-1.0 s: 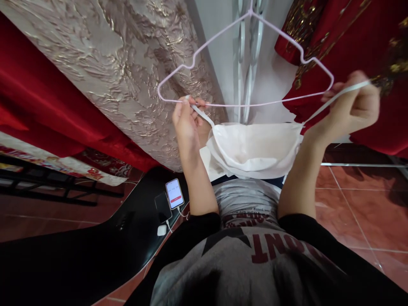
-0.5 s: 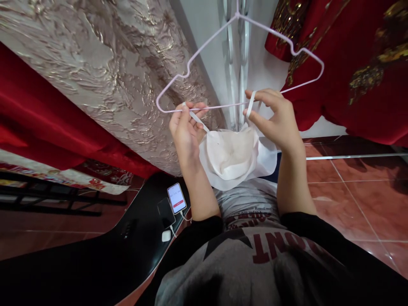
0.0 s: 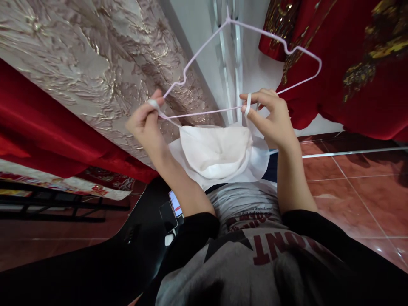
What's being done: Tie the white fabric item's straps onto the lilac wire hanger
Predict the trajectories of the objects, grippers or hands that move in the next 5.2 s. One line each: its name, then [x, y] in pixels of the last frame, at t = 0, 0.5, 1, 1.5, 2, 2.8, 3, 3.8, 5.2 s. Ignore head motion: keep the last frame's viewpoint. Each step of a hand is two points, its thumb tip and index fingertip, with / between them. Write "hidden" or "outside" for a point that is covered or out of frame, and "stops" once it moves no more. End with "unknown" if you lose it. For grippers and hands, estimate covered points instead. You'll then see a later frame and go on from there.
white fabric garment with straps: [218, 153] [226, 152] [230, 151] [252, 144] [243, 147] [233, 148] [233, 151] [239, 150] [248, 148]
left hand: [159, 113]/[161, 100] [188, 80]/[192, 90] [170, 104]/[186, 115] [161, 103]/[180, 113] [159, 105]/[175, 113] [193, 113]/[199, 115] [192, 118]/[201, 118] [168, 110]/[180, 110] [177, 109]/[183, 109]
right hand: [240, 108]/[238, 104] [239, 108]/[239, 102] [238, 109]/[235, 100] [296, 54]/[298, 58] [281, 69]/[304, 58] [233, 118]/[232, 112] [236, 109]/[237, 113] [271, 92]/[277, 80] [298, 56]/[295, 67]

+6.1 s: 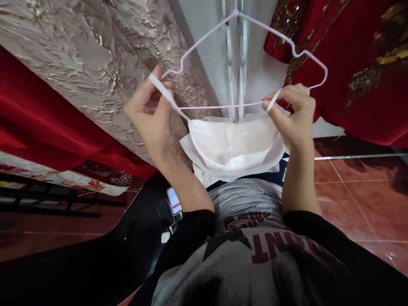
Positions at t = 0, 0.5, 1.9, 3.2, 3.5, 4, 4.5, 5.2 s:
lilac wire hanger: [238, 66] [238, 66] [234, 70] [233, 69] [239, 70] [241, 70] [228, 69] [232, 68]
white fabric garment with straps: [233, 147] [234, 148] [236, 148] [238, 147] [241, 148] [242, 151] [235, 150] [238, 147]
left hand: [168, 88]/[162, 71] [174, 77]/[166, 64] [183, 99]/[195, 109] [190, 93]/[200, 110] [198, 97]/[205, 111] [174, 93]/[196, 98] [187, 102]/[196, 106] [193, 98]/[201, 113]
right hand: [263, 101]/[263, 109] [261, 103]/[262, 110] [257, 110]/[259, 105] [268, 75]/[285, 50] [268, 97]/[267, 75] [245, 113]/[243, 109] [238, 118]/[235, 110] [282, 55]/[288, 47]

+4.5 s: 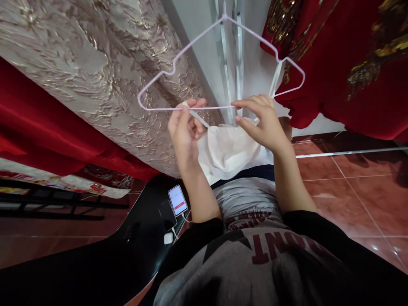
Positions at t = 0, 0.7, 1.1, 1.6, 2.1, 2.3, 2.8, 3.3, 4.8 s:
lilac wire hanger: [223, 68] [228, 67] [233, 67] [234, 68] [234, 68] [237, 67] [233, 68] [231, 67] [228, 67]
white fabric garment with straps: [233, 150] [236, 146] [251, 148] [228, 148] [225, 150] [230, 150] [240, 145] [236, 147] [236, 150]
left hand: [183, 103]/[192, 107] [189, 99]/[198, 114] [192, 99]/[201, 114] unknown
right hand: [236, 117]/[232, 109] [278, 51]/[283, 42] [310, 70]/[331, 43] [250, 106]/[251, 85] [242, 117]/[241, 92] [244, 114]/[245, 89] [292, 80]/[315, 56] [281, 72]/[285, 55] [280, 90]/[281, 81]

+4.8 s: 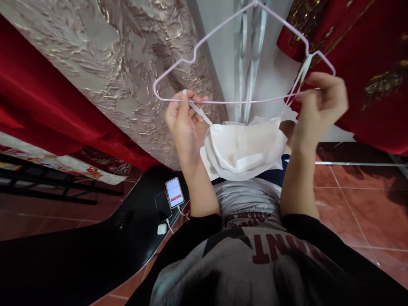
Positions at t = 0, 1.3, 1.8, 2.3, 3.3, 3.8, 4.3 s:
lilac wire hanger: [247, 61] [257, 60] [256, 63] [255, 64] [250, 62] stops
white fabric garment with straps: [244, 148] [237, 146] [238, 147] [242, 147] [242, 146] [242, 148] [233, 146]
left hand: [185, 93]/[191, 94] [162, 111]/[162, 104] [196, 75]/[200, 67] [192, 93]/[195, 99] [198, 92]/[194, 96] [208, 106]/[212, 111] [158, 88]/[158, 79]
right hand: [297, 91]/[298, 83] [270, 98]/[268, 90] [263, 102]/[266, 96] [260, 103]/[262, 101] [295, 88]/[286, 94] [252, 115]/[250, 106] [252, 115]/[249, 107]

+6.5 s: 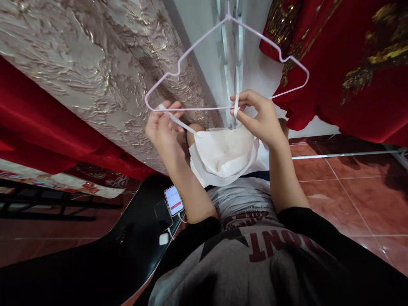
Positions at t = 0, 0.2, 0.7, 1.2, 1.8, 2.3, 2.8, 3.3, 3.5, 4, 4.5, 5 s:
lilac wire hanger: [228, 70] [232, 69] [237, 69] [236, 69] [234, 69] [229, 70] [233, 67] [239, 69] [239, 68] [231, 69] [226, 69] [232, 65]
white fabric garment with straps: [226, 153] [220, 151] [228, 151] [229, 151] [246, 145] [241, 142] [236, 148] [237, 150] [234, 153] [227, 151] [234, 149] [236, 144]
left hand: [168, 111]/[171, 104] [151, 118]/[146, 107] [185, 81]/[179, 79] [176, 100]/[183, 105] [173, 100]/[182, 109] [171, 100]/[178, 109] [166, 102]/[178, 109] [196, 109]/[203, 119] [148, 97]/[178, 104] [168, 105]/[174, 103] [169, 102]/[179, 110] [173, 103]/[183, 113]
right hand: [233, 112]/[229, 104] [235, 115]/[233, 104] [234, 117]/[237, 107] [228, 118]/[232, 107] [305, 82]/[317, 71] [282, 70]/[288, 60] [254, 102]/[253, 90] [243, 105]/[242, 106] [244, 102]/[243, 105] [237, 111]/[233, 108] [285, 90]/[278, 87] [288, 60]/[298, 30]

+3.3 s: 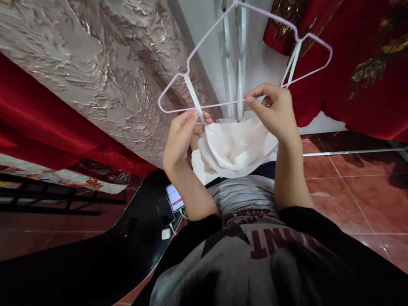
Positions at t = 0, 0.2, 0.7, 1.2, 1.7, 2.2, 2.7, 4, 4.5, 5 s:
lilac wire hanger: [242, 61] [243, 60] [234, 61] [229, 61] [235, 56] [234, 59] [241, 57] [251, 61] [247, 57] [237, 61]
white fabric garment with straps: [238, 147] [236, 150] [229, 148] [236, 145] [238, 141] [242, 137] [244, 150] [235, 146] [237, 147] [243, 140]
left hand: [197, 105]/[205, 115] [147, 91]/[178, 98] [169, 100]/[175, 98] [169, 97]/[180, 105] [174, 98]/[184, 108] [178, 95]/[185, 109] [179, 100]/[188, 110] [188, 75]/[194, 89] [169, 98]/[188, 104] [155, 98]/[171, 104]
right hand: [245, 100]/[244, 101] [247, 97]/[246, 101] [240, 107]/[235, 104] [290, 85]/[283, 82] [294, 52]/[307, 17] [301, 36]/[315, 3] [279, 78]/[278, 83] [254, 95]/[258, 103] [262, 92]/[263, 87] [304, 62]/[308, 53]

